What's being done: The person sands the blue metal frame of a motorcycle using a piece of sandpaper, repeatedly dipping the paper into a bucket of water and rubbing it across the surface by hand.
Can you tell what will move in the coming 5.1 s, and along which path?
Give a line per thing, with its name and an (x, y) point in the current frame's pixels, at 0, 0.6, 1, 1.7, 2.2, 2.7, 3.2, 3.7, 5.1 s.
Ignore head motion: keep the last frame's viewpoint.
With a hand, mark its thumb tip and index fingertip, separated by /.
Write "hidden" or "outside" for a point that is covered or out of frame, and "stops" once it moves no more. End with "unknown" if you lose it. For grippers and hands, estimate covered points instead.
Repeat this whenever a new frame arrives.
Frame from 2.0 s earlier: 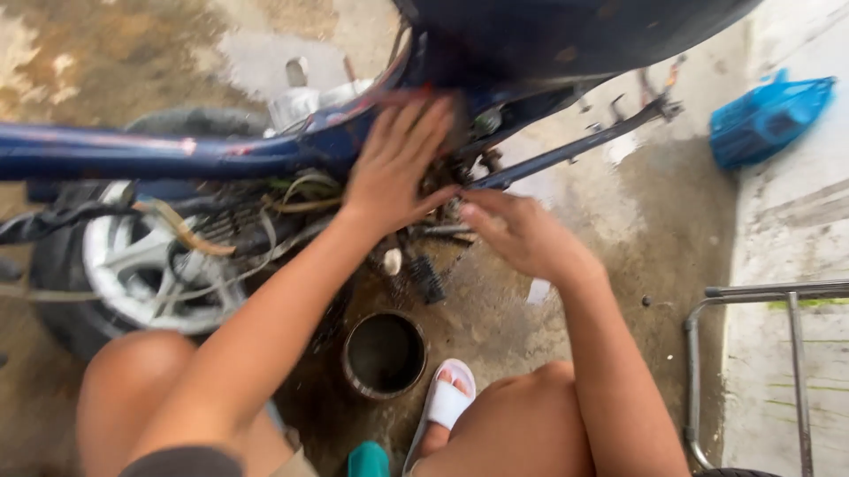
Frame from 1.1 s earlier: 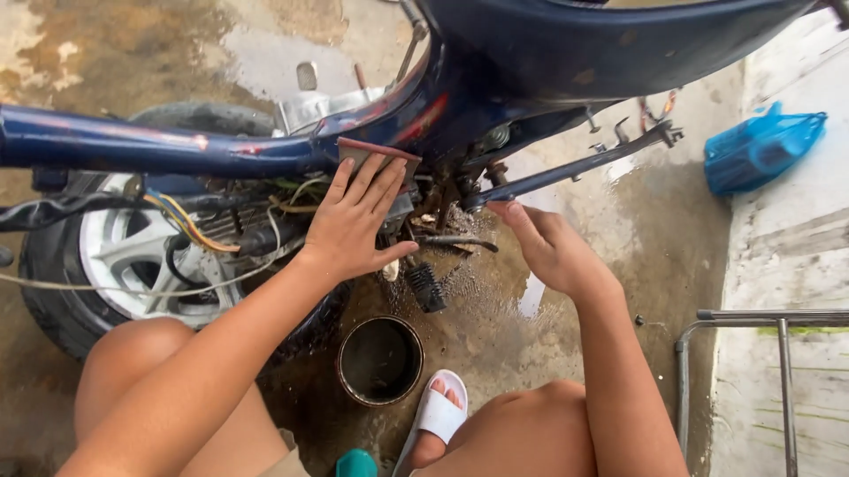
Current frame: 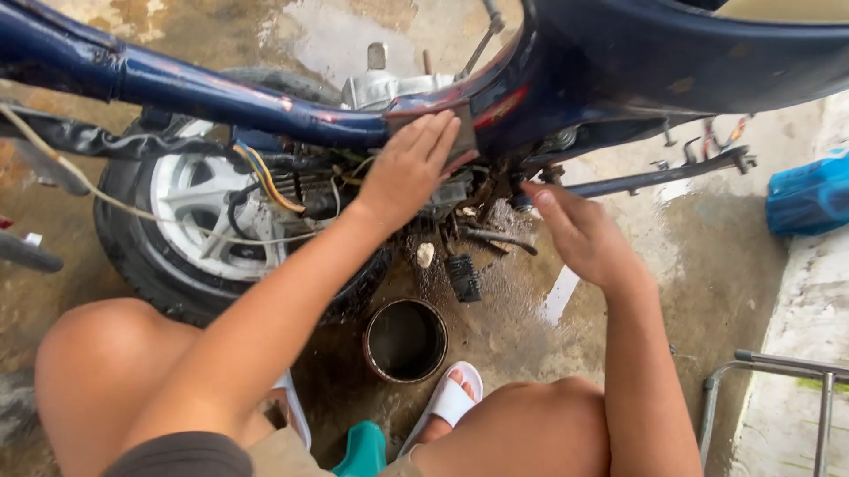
folded reddish-brown sandpaper: (435, 133) (408, 146) (408, 144) (403, 145) (408, 150) (412, 143) (405, 148) (420, 144) (398, 144)
left hand: (444, 178)/(455, 125) (427, 184)/(437, 135) (428, 182)/(441, 139) (412, 195)/(426, 144) (427, 194)/(432, 149) (414, 224)/(436, 146) (386, 225)/(421, 157) (428, 241)/(443, 153) (423, 242)/(421, 153)
right hand: (541, 188)/(519, 187) (548, 193)/(524, 191) (523, 187)/(497, 182) (531, 187)/(505, 188) (524, 186)/(497, 185) (534, 185)/(505, 186) (534, 191)/(505, 191) (536, 189)/(504, 187) (582, 192)/(538, 193)

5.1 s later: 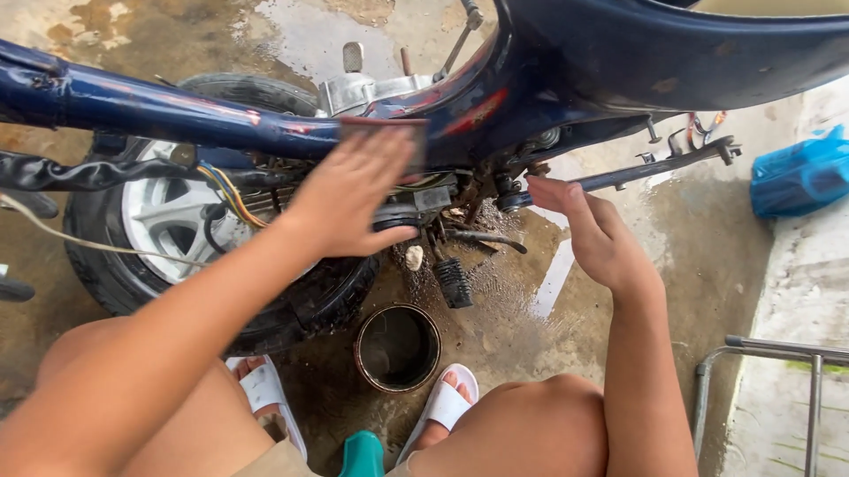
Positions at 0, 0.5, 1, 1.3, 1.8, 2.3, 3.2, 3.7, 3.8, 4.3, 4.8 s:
folded reddish-brown sandpaper: (385, 142) (403, 153) (455, 165) (420, 170) (453, 171) (470, 167) (458, 153) (499, 145) (510, 156) (504, 141) (500, 146)
left hand: (415, 240)/(409, 149) (397, 172)/(401, 153) (453, 99)/(473, 81) (437, 175)/(416, 66) (466, 153)/(431, 76) (477, 134)/(443, 74) (469, 146)/(439, 83) (480, 142)/(454, 90) (488, 104)/(451, 88) (487, 58)/(462, 76) (483, 60)/(467, 73)
right hand: (574, 183)/(529, 185) (578, 177)/(532, 178) (573, 174)/(535, 178) (581, 174)/(540, 173) (572, 174)/(537, 177) (564, 166)/(530, 171) (516, 185)/(517, 199) (476, 140)/(499, 145) (512, 140)/(524, 149) (444, 147)/(516, 141) (475, 166)/(508, 150)

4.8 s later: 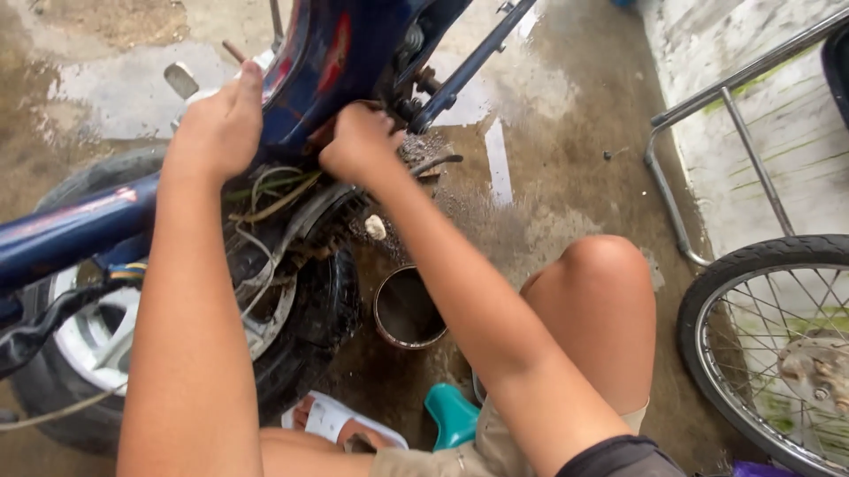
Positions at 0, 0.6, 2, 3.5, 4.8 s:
folded reddish-brown sandpaper: (345, 122) (332, 140) (334, 123) (350, 143) (306, 175)
left hand: (251, 63)/(255, 76) (265, 95)/(258, 112) (284, 108)/(253, 124) (303, 141)/(248, 114) (271, 136)/(235, 114)
right hand: (335, 157)/(356, 119) (325, 179)/(357, 133) (313, 122)/(317, 136) (330, 156)/(328, 158) (301, 229)/(327, 154)

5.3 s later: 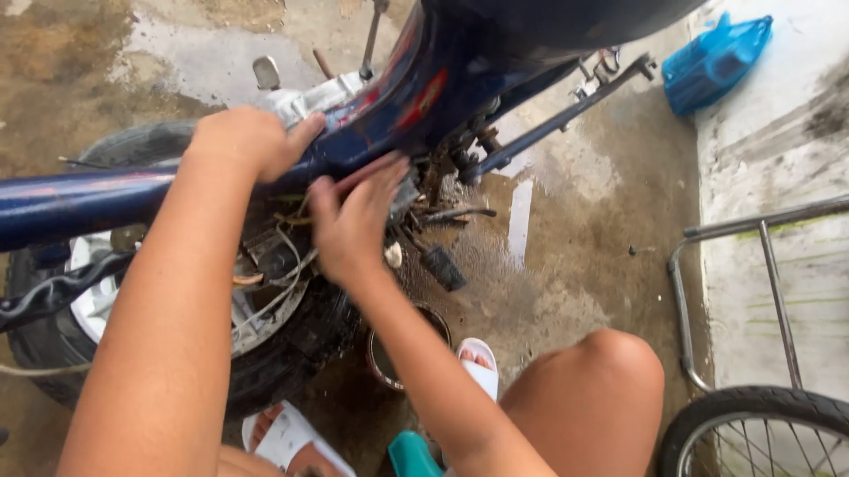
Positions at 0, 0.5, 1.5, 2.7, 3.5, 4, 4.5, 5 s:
folded reddish-brown sandpaper: (367, 174) (402, 153) (348, 175) (362, 154) (355, 164) (339, 164) (363, 155) (357, 162)
left hand: (318, 121)/(272, 144) (310, 118)/(272, 156) (302, 118)/(267, 149) (287, 102)/(254, 140) (264, 199)/(211, 167) (273, 195)/(229, 158) (245, 174)/(231, 166) (263, 191)/(217, 165)
right hand: (319, 183)/(390, 160) (357, 135)/(422, 147) (291, 180)/(374, 158) (375, 204)/(346, 174) (362, 232)/(329, 184) (346, 246)/(315, 184) (356, 227)/(338, 178) (357, 231)/(332, 187)

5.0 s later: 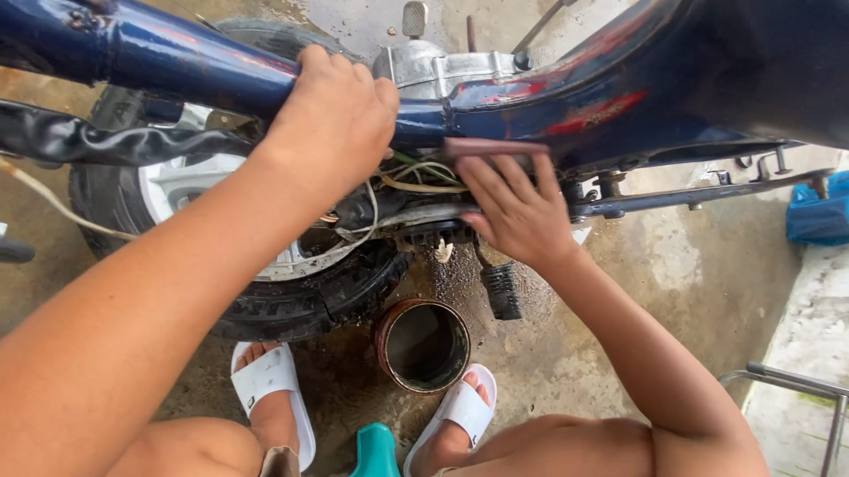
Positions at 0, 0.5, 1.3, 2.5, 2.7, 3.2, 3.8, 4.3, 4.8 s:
folded reddish-brown sandpaper: (495, 154) (463, 130) (495, 125) (488, 112) (589, 93) (433, 328) (442, 334) (448, 338) (448, 338)
folded reddish-brown sandpaper: hidden hidden hidden hidden hidden hidden hidden (433, 330) (516, 289)
left hand: (394, 143)/(364, 96) (395, 141)/(360, 101) (391, 144)/(346, 104) (390, 143)/(354, 99) (392, 146)/(356, 100) (386, 173)/(367, 138) (417, 143)/(385, 97) (499, 206)/(491, 200) (509, 303)/(504, 286)
right hand: (457, 221)/(459, 168) (429, 206)/(430, 143) (468, 199)/(474, 142) (457, 181)/(487, 115) (497, 165)/(540, 102) (455, 327)/(441, 322) (425, 334)/(428, 323) (425, 344)/(432, 327) (520, 266)/(524, 260)

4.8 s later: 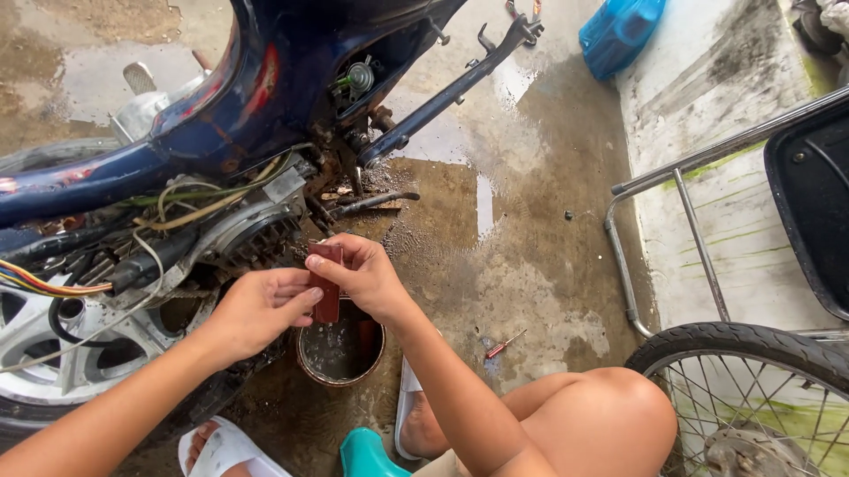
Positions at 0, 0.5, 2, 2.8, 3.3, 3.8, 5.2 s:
folded reddish-brown sandpaper: (325, 282) (323, 266) (308, 110) (293, 143) (309, 78) (310, 79) (290, 139)
left hand: (324, 297)/(325, 283) (317, 272)/(304, 262) (173, 193)/(121, 152) (179, 191)/(120, 138) (185, 186)/(120, 146) (183, 185)/(116, 141) (182, 186)/(119, 135)
right hand: (308, 263)/(313, 256) (300, 252)/(301, 255) (297, 156)/(294, 81) (303, 180)/(283, 111) (292, 141)/(289, 73) (300, 144)/(293, 70) (297, 165)/(278, 113)

